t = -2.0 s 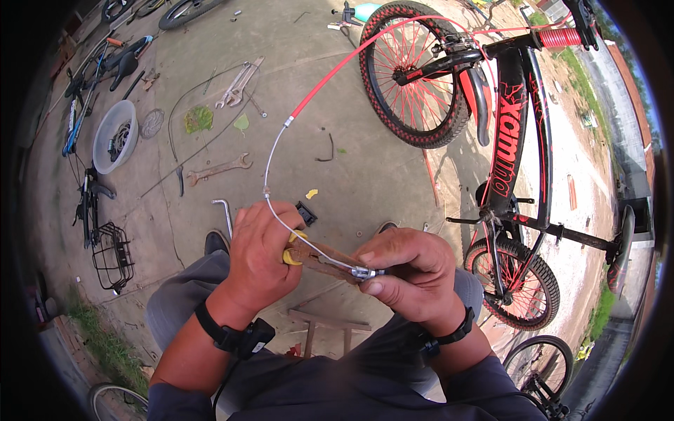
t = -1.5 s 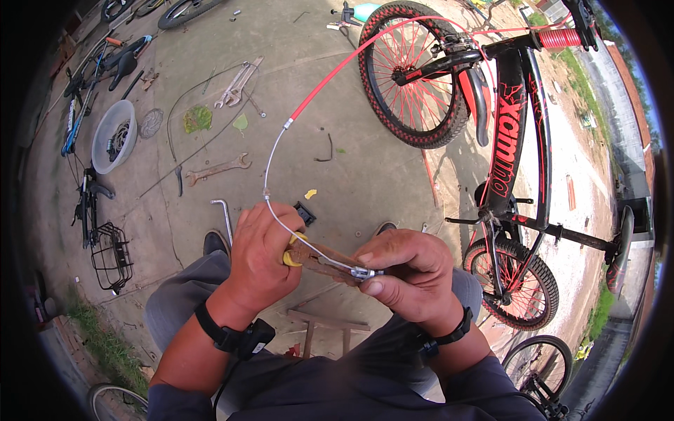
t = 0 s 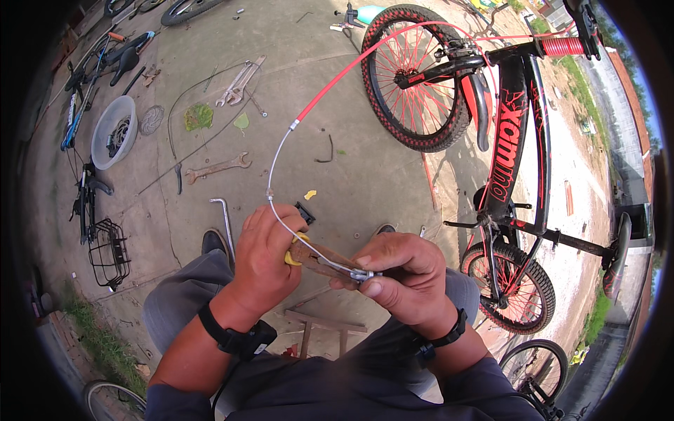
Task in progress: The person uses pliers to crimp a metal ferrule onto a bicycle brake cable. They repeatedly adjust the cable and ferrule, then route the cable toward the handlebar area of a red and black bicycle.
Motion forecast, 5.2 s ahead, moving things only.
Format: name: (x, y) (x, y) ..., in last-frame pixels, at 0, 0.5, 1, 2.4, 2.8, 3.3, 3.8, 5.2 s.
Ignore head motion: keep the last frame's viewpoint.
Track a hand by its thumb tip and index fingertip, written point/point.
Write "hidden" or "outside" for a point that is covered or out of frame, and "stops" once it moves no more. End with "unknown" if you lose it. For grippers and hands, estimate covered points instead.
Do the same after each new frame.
rusty long-nose pliers with yellow handles: (309, 255) (309, 241) (322, 256) (324, 267) (323, 268) (320, 265) (321, 261) (322, 251)
red brake cable with metal end fitting: (294, 124) (286, 112) (286, 122) (291, 133) stops
left hand: (295, 242)/(303, 225) (291, 255)/(305, 227) (303, 281)/(319, 257) (307, 309)/(326, 289) (304, 308)/(323, 285) (301, 304)/(313, 280) (307, 300)/(314, 280) (311, 279)/(314, 260)
right hand: (355, 288)/(358, 268) (359, 259)/(377, 235) (361, 241)/(367, 230) (347, 244)/(354, 227) (347, 246)/(348, 233) (348, 243)/(345, 234) (342, 238)/(348, 226) (346, 229)/(350, 215)

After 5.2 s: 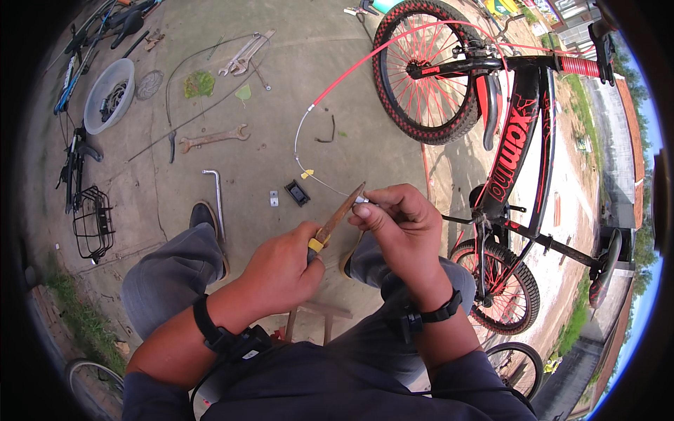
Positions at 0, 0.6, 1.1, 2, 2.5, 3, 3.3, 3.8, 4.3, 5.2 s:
rusty long-nose pliers with yellow handles: (325, 232) (316, 228) (309, 218) (314, 233) (310, 235) (309, 235) (307, 223) (303, 227) (303, 226) (307, 232)
red brake cable with metal end fitting: (311, 107) (305, 93) (306, 94) (315, 86) (316, 83) (315, 83) (308, 86) (304, 84) (303, 82) (306, 92)
left hand: (312, 260)/(316, 240) (297, 255)/(307, 227) (287, 235)/(296, 210) (289, 241)/(294, 222) (280, 244)/(291, 222) (277, 244)/(290, 221) (280, 233)/(292, 203) (289, 244)/(292, 217) (293, 242)/(293, 220) (296, 249)/(302, 232)
right hand: (359, 210)/(363, 195) (372, 192)/(357, 189) (377, 195)/(359, 193) (385, 219)/(370, 207) (381, 224)/(368, 209) (377, 223)/(366, 208) (379, 207)/(363, 195) (387, 201)/(364, 189) (379, 203)/(364, 182) (377, 206)/(367, 188)

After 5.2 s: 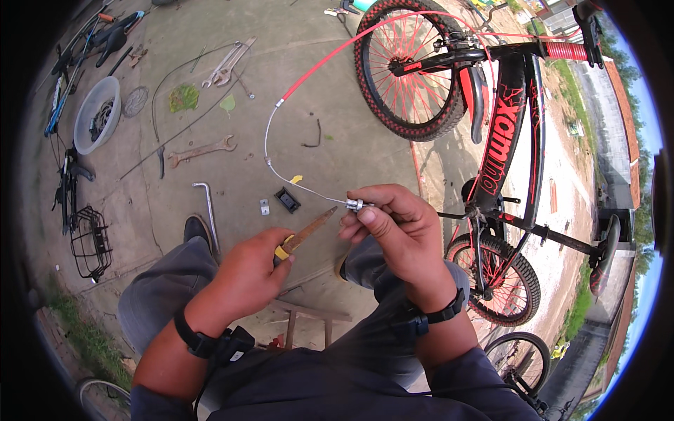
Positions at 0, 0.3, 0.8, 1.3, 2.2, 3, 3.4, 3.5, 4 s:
rusty long-nose pliers with yellow handles: (295, 241) (299, 241) (301, 241) (303, 244) (228, 149) (272, 176) (274, 180) stops
red brake cable with metal end fitting: (279, 102) (279, 102) (280, 104) (281, 104) (291, 110) (302, 120) stops
left hand: (285, 259)/(290, 241) (282, 263)/(293, 239) (281, 264)/(289, 240) (283, 266)/(291, 244) (272, 169)/(272, 164) (330, 220)/(322, 195) (335, 225)/(328, 199) (335, 225)/(328, 198) (333, 227)/(323, 197)
right hand: (359, 213)/(348, 195) (349, 220)/(343, 200) (345, 219)/(342, 202) (351, 217)/(345, 202) (368, 227)/(368, 208) (356, 238)/(358, 221) (352, 239)/(357, 221) (351, 240)/(356, 223) (350, 240)/(352, 225)

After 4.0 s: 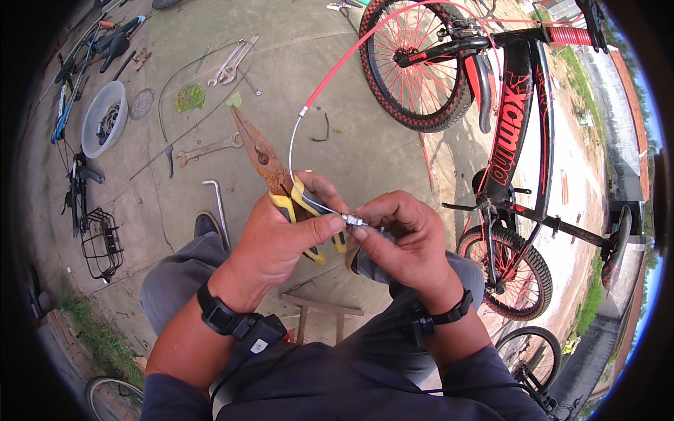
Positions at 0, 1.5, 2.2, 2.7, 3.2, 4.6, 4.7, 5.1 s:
rusty long-nose pliers with yellow handles: (275, 177) (270, 185) (270, 188) (268, 185) (260, 172) (322, 232) stops
red brake cable with metal end fitting: (303, 111) (307, 106) (311, 110) (305, 108) (296, 108) (290, 102) stops
left hand: (338, 219)/(328, 190) (333, 225)/(317, 198) (332, 229)/(315, 204) (332, 224)/(315, 200) (310, 202)/(308, 191) (304, 260)/(313, 225) stops
right hand: (356, 232)/(358, 217) (357, 225)/(350, 222) (352, 229)/(344, 222) (350, 228)/(342, 216) (357, 222)/(351, 204) (360, 219)/(357, 199) stops

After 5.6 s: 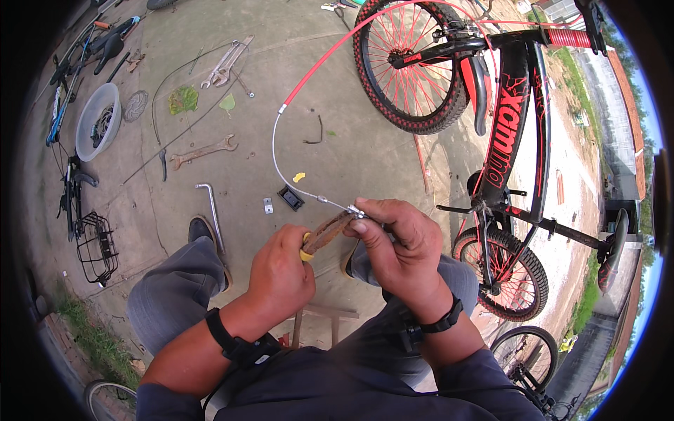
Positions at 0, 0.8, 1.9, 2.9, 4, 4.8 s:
rusty long-nose pliers with yellow handles: (318, 239) (304, 228) (304, 231) (302, 229) (317, 239) (317, 241)
left hand: (296, 261)/(306, 236) (278, 237)/(296, 204) (283, 230)/(296, 212) (284, 227)/(293, 211) (296, 266)/(311, 243) (303, 276)/(313, 253)
right hand: (353, 225)/(354, 206) (366, 225)/(350, 217) (365, 232)/(347, 226) (362, 229)/(345, 225) (360, 218)/(362, 199) (358, 215)/(359, 198)

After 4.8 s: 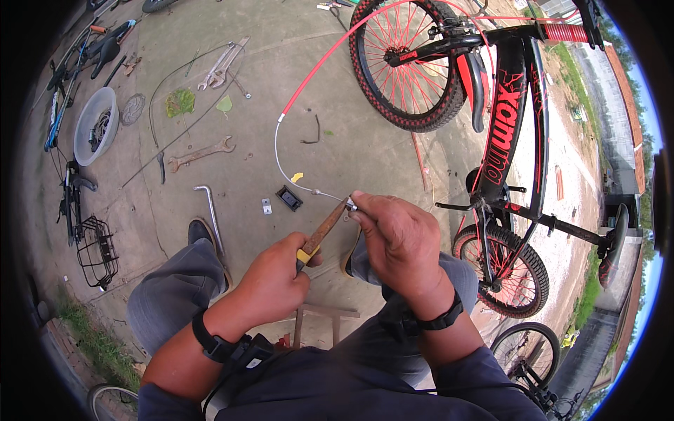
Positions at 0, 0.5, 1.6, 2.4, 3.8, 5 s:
rusty long-nose pliers with yellow handles: (315, 241) (314, 240) (304, 236) (250, 196) (266, 206) (265, 202)
left hand: (301, 276)/(311, 254) (297, 272)/(308, 251) (293, 264)/(310, 236) (296, 210)/(304, 206) (311, 228)/(313, 221) (303, 222)/(309, 215)
right hand: (355, 215)/(355, 198) (353, 216)/(354, 199) (370, 202)/(363, 190) (341, 231)/(334, 213) (330, 240)/(326, 224) (328, 242)/(324, 219)

